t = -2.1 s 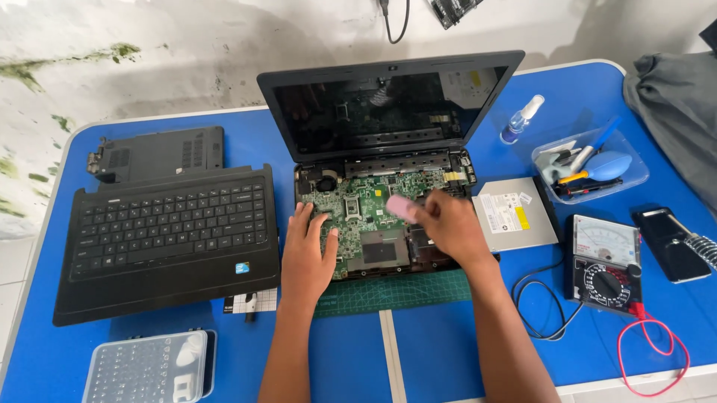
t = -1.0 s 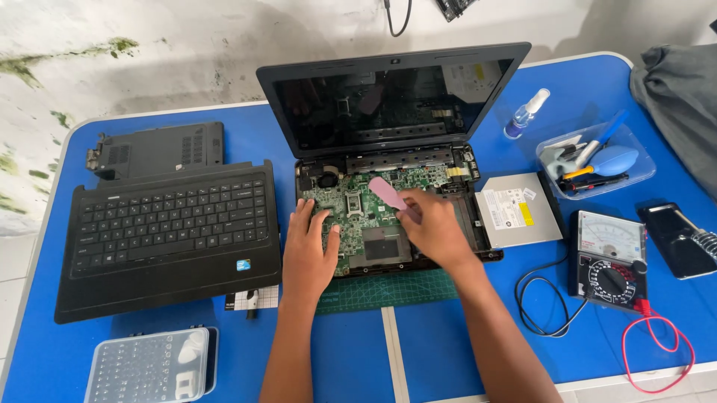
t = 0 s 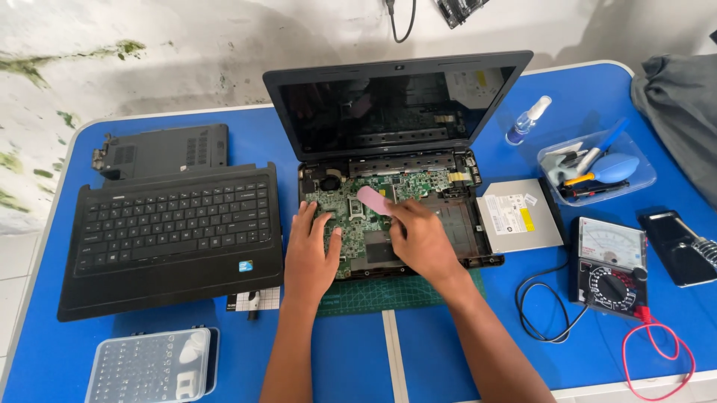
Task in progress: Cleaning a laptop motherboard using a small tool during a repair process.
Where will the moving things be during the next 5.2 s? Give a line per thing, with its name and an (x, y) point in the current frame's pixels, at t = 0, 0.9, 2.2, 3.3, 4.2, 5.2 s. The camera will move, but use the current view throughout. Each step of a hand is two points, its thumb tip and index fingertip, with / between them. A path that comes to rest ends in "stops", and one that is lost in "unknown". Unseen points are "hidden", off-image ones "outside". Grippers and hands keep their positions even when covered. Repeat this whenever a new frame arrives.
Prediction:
pink cleaning brush: (376, 201) (383, 194) (376, 196) (374, 200) (355, 245) (355, 225)
left hand: (337, 229)/(330, 215) (337, 229)/(330, 215) (336, 229)/(329, 215) (335, 230)/(330, 215) (310, 225)/(312, 205) (301, 231)/(315, 207)
right hand: (397, 221)/(383, 209) (403, 216)/(390, 202) (387, 220)/(380, 208) (395, 220)/(388, 213) (381, 251)/(364, 247) (384, 235)/(358, 227)

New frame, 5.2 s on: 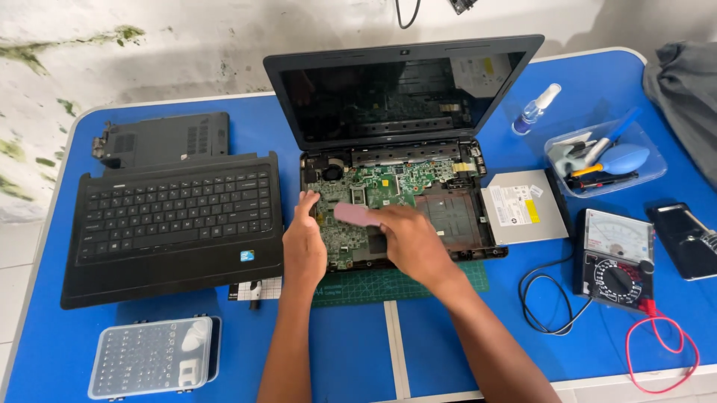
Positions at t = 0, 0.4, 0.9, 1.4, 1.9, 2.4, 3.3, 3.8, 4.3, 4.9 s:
pink cleaning brush: (357, 215) (338, 246) (335, 226) (337, 236) (357, 244) (369, 231) (357, 231) (359, 230) (378, 240) (397, 223)
left hand: (302, 221)/(316, 197) (292, 220)/(314, 194) (280, 221)/(311, 194) (279, 222)/(312, 194) (283, 220)/(315, 195) (289, 217)/(317, 196) (310, 216)/(325, 201) (320, 215)/(329, 204) (328, 216)/(329, 205) (331, 219)/(328, 205)
right hand: (387, 225)/(360, 217) (366, 246)/(341, 240) (365, 235)/(342, 226) (362, 246)/(344, 241) (384, 247)/(365, 243) (395, 229)/(371, 220) (375, 236)/(366, 222) (372, 234)/(374, 225) (382, 236)/(408, 234) (410, 220)/(431, 224)

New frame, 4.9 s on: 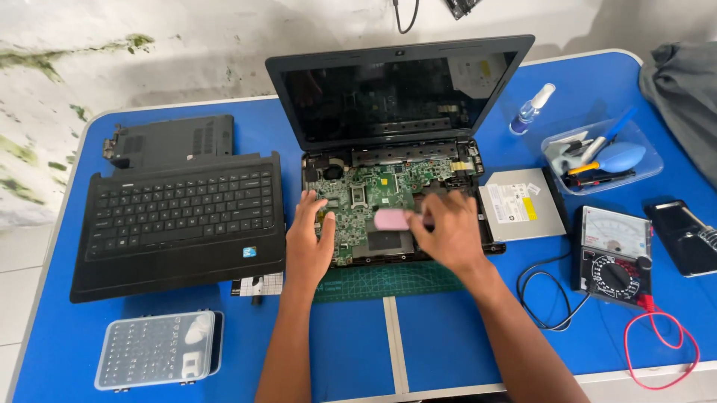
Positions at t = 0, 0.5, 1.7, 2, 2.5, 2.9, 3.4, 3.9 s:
pink cleaning brush: (395, 219) (382, 229) (384, 229) (387, 220) (395, 223) (378, 236) (386, 227) (389, 229)
right hand: (408, 216)/(429, 221) (394, 226)/(414, 229) (394, 225)/(406, 214) (400, 216)/(412, 214) (412, 217)/(421, 217) (393, 230)/(400, 228) (400, 221)/(410, 214) (403, 221)/(413, 216)

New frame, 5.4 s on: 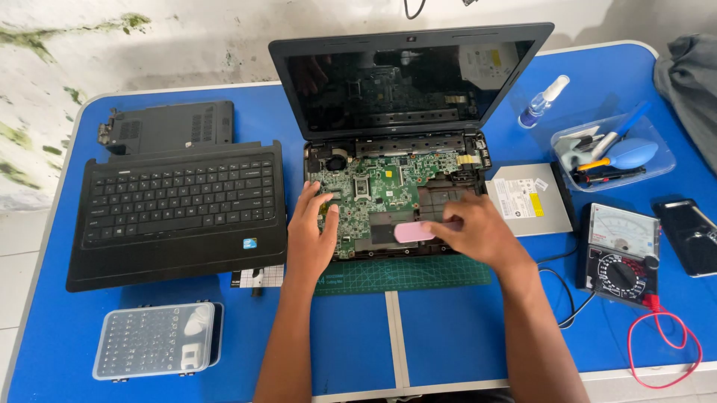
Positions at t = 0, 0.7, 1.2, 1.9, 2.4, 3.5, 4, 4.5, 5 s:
pink cleaning brush: (417, 231) (389, 234) (392, 233) (405, 218) (387, 226) (390, 226) (401, 232) (403, 226) (399, 216)
right hand: (426, 225)/(446, 231) (395, 230)/(423, 238) (401, 227)/(426, 234) (413, 216)/(437, 222) (394, 225)/(415, 229) (401, 221)/(413, 219) (414, 228)/(429, 225) (413, 224)/(438, 228) (411, 214)/(430, 212)

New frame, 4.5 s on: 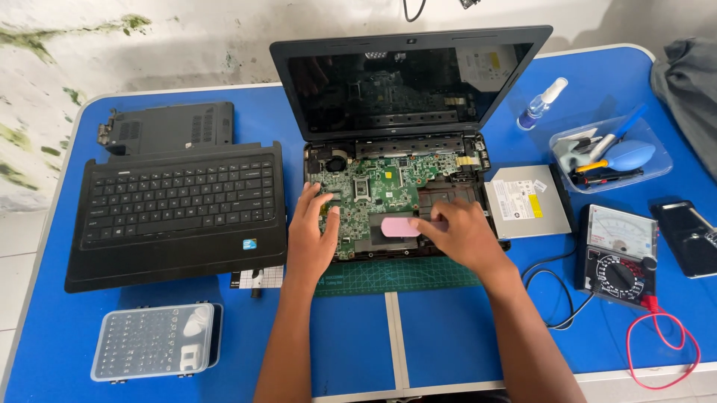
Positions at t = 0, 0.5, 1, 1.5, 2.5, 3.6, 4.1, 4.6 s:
pink cleaning brush: (402, 227) (398, 217) (395, 218) (391, 227) (391, 214) stops
right hand: (412, 225)/(437, 229) (410, 215)/(429, 213) (407, 215)/(424, 215) (398, 221)/(419, 220) (404, 227)/(421, 219) (409, 221)/(414, 214) stops

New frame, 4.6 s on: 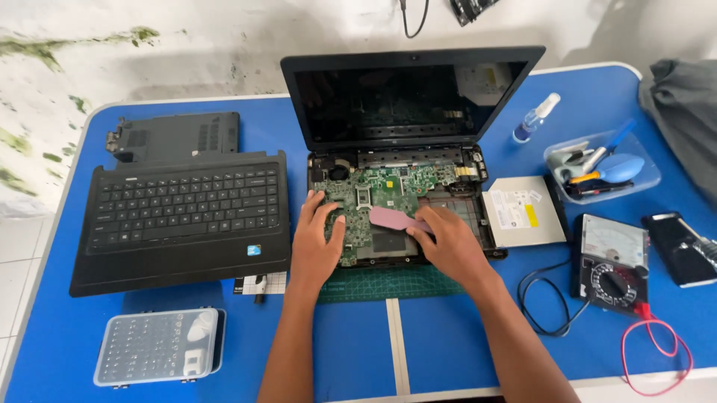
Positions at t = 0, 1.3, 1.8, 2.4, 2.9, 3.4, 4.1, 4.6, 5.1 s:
right hand: (409, 232)/(416, 224) (412, 231)/(417, 227) (409, 233)/(414, 230) (409, 234)/(416, 228) (414, 233)/(416, 226) (412, 233)/(417, 227) (408, 233)/(408, 221) (408, 231)/(399, 221) (414, 229)/(406, 221)

